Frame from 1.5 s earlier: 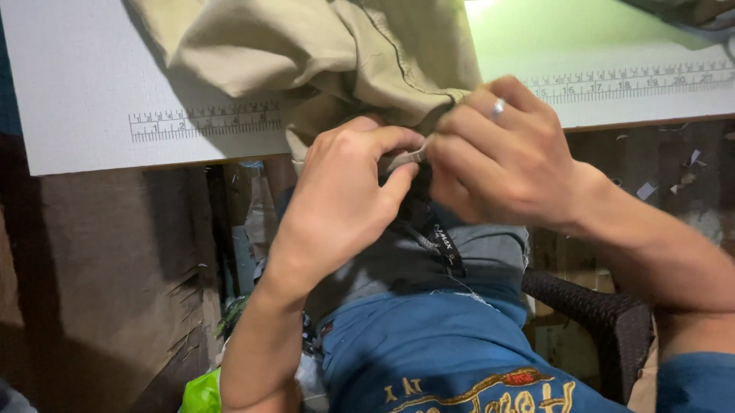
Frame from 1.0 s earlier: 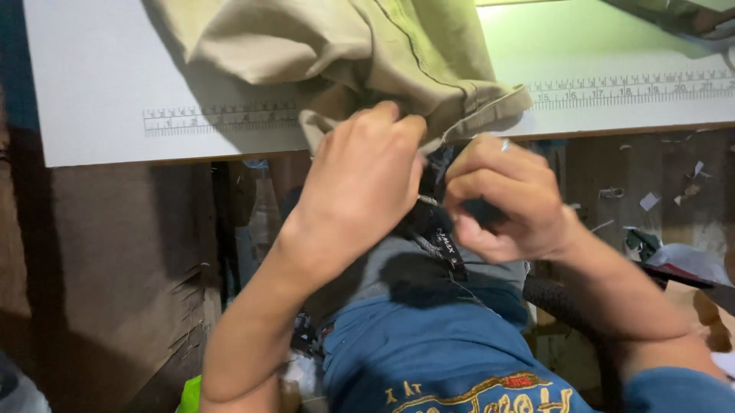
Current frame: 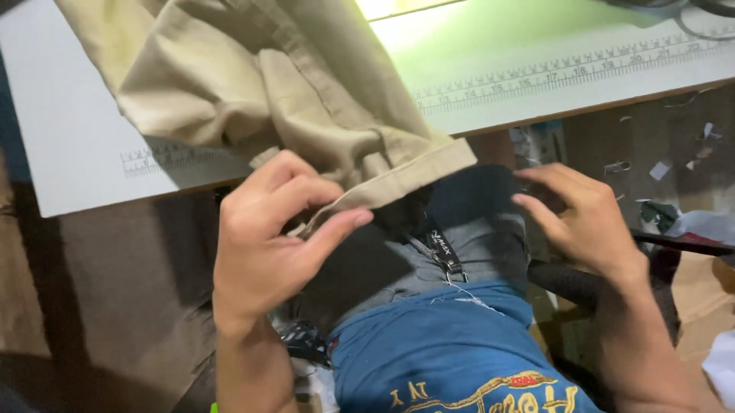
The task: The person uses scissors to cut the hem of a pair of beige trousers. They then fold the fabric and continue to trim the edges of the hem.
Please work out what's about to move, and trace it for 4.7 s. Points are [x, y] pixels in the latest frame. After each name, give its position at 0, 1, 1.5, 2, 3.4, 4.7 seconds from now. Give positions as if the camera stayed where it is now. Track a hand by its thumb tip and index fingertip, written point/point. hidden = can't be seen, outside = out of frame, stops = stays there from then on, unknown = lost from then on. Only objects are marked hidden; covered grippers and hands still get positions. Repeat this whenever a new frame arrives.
beige trousers: [281, 98] [275, 126] [275, 110] [273, 105] [256, 91] [281, 162]
left hand: [370, 208]/[340, 206] [393, 273]/[369, 261] [396, 218]/[401, 208] [397, 205]/[398, 200] [406, 192]/[395, 171] [278, 199]/[276, 204]
right hand: [515, 201]/[518, 178] [406, 227]/[417, 187] [409, 195]/[416, 190] [466, 165]/[463, 180] [446, 218]/[444, 138] unknown

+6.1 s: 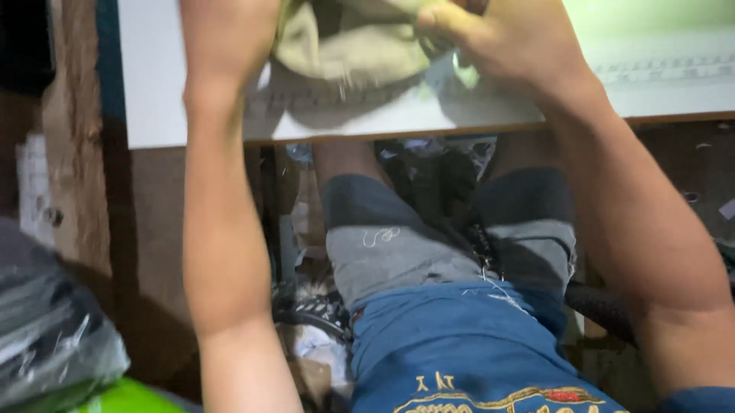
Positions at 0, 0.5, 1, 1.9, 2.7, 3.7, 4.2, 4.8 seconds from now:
beige trousers: [350, 40] [353, 57] [336, 48] [371, 51] [357, 46] [404, 48] [389, 46] [384, 23]
left hand: outside [336, 113]/[292, 99] [339, 146]/[314, 120] [330, 169]/[322, 154] [421, 172]/[395, 92] [375, 118]/[357, 81] [362, 70]/[356, 97] [440, 105]/[440, 94]
right hand: [428, 18]/[444, 41] [450, 5]/[464, 22] [452, 54]/[464, 10] [562, 82]/[550, 37] [561, 150]/[603, 74] [486, 108]/[504, 77] [520, 66]/[536, 93] [516, 55]/[528, 88]

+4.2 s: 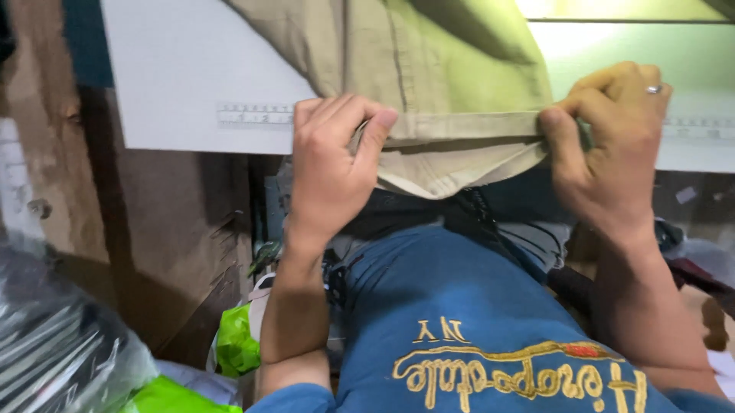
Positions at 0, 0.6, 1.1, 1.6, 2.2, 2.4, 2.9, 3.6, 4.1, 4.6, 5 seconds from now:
beige trousers: [419, 75] [416, 51] [378, 52] [396, 48] [412, 62] [414, 63] [418, 66] [420, 72] [418, 70] [421, 71] [429, 78]
left hand: [395, 114]/[384, 135] [469, 153]/[469, 137] [463, 143]/[469, 138] [471, 143]/[479, 137] [469, 168]/[479, 139] [468, 169]/[482, 143] [466, 164]/[484, 145] [468, 160]/[490, 146] [451, 153]/[488, 147] [462, 154]/[491, 148] [472, 161]/[489, 149]
right hand: [547, 104]/[558, 132] [551, 105]/[553, 130] [469, 128]/[481, 125] [526, 105]/[524, 109] [502, 134]/[514, 130] [495, 129]/[502, 139] [486, 141]/[505, 142] [508, 163]/[521, 161] [503, 127]/[506, 142] [494, 144]/[497, 144] [481, 280]/[515, 274]

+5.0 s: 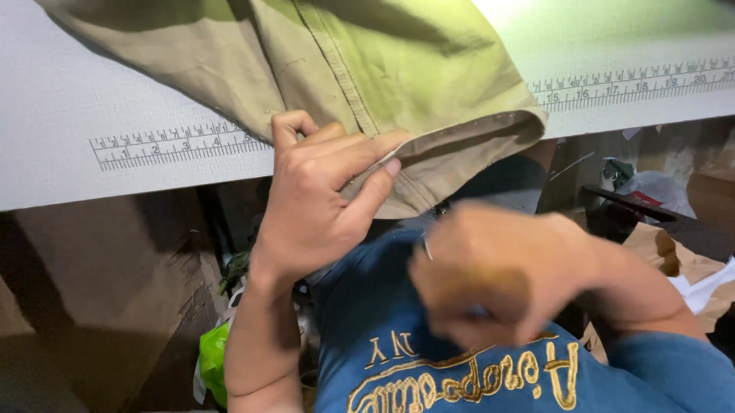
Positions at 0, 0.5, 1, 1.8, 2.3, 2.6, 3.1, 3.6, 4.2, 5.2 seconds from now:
beige trousers: [327, 75] [315, 64] [327, 61] [324, 48] [328, 53] [331, 48] [327, 52] [321, 51] [311, 12] [309, 48]
left hand: [395, 162]/[412, 144] [388, 161]/[421, 132] [393, 157]/[423, 133] [433, 153]/[464, 133] [417, 149]/[466, 131] [419, 149]/[471, 130] [418, 148]/[463, 128] [420, 146]/[447, 150] [475, 132]/[470, 129] [447, 150]/[461, 130]
right hand: [422, 297]/[459, 279] [437, 124]/[446, 120] [460, 299]/[484, 286] [485, 111]/[492, 120] [525, 289]/[511, 284] [478, 119]/[493, 114] [480, 290]/[507, 249] [467, 120]/[476, 130] [517, 131]/[533, 129] [474, 122]/[474, 122]

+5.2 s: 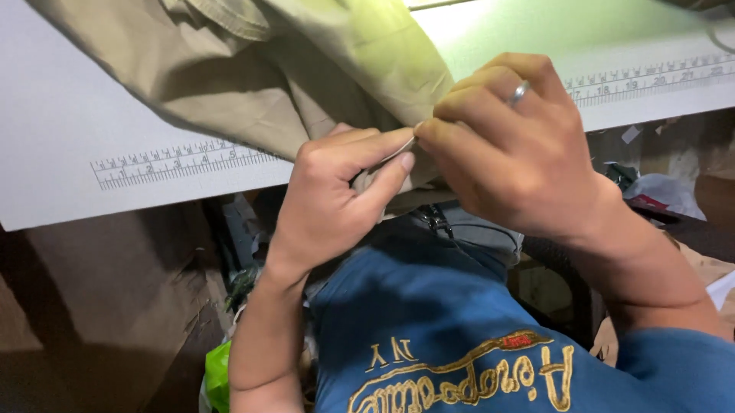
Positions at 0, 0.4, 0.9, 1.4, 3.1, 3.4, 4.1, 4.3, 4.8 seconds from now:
beige trousers: [276, 71] [281, 75] [289, 77] [287, 55] [295, 59] [308, 71] [319, 87] [323, 87] [316, 92]
large metal scissors: outside outside outside outside hidden hidden [494, 206] stops
left hand: [409, 156]/[421, 137] [411, 163]/[425, 140] [410, 161]/[427, 141] [410, 157]/[423, 146] [431, 199]/[433, 171] [432, 211]/[431, 176] [427, 228]/[425, 188] [426, 234]/[425, 189] [420, 239]/[421, 195]
right hand: [426, 128]/[429, 129] [423, 156]/[436, 142] [495, 165]/[508, 173] [479, 147]/[491, 148] unknown

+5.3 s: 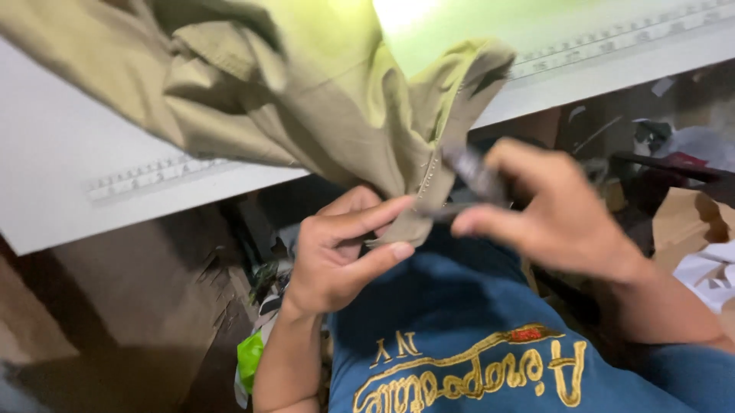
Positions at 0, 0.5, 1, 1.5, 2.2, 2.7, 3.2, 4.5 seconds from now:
beige trousers: [281, 94] [283, 92] [290, 90] [280, 89] [282, 84] [282, 91] [278, 87] [224, 80]
large metal scissors: [488, 195] [491, 204] [503, 188] [511, 184] [510, 184] [494, 196] [491, 207] [535, 196]
left hand: [410, 245]/[408, 201] [402, 232]/[414, 186] [411, 231]/[420, 193] [412, 233]/[423, 196] [414, 223]/[426, 188] [409, 230]/[424, 197] [408, 231]/[422, 196] [364, 213]/[363, 209]
right hand: [460, 221]/[497, 196] [452, 231]/[497, 210] [465, 220]/[517, 202] [481, 212]/[516, 192] [472, 207]/[517, 192] [468, 214]/[505, 196] [464, 222]/[502, 203] [479, 241]/[471, 228]

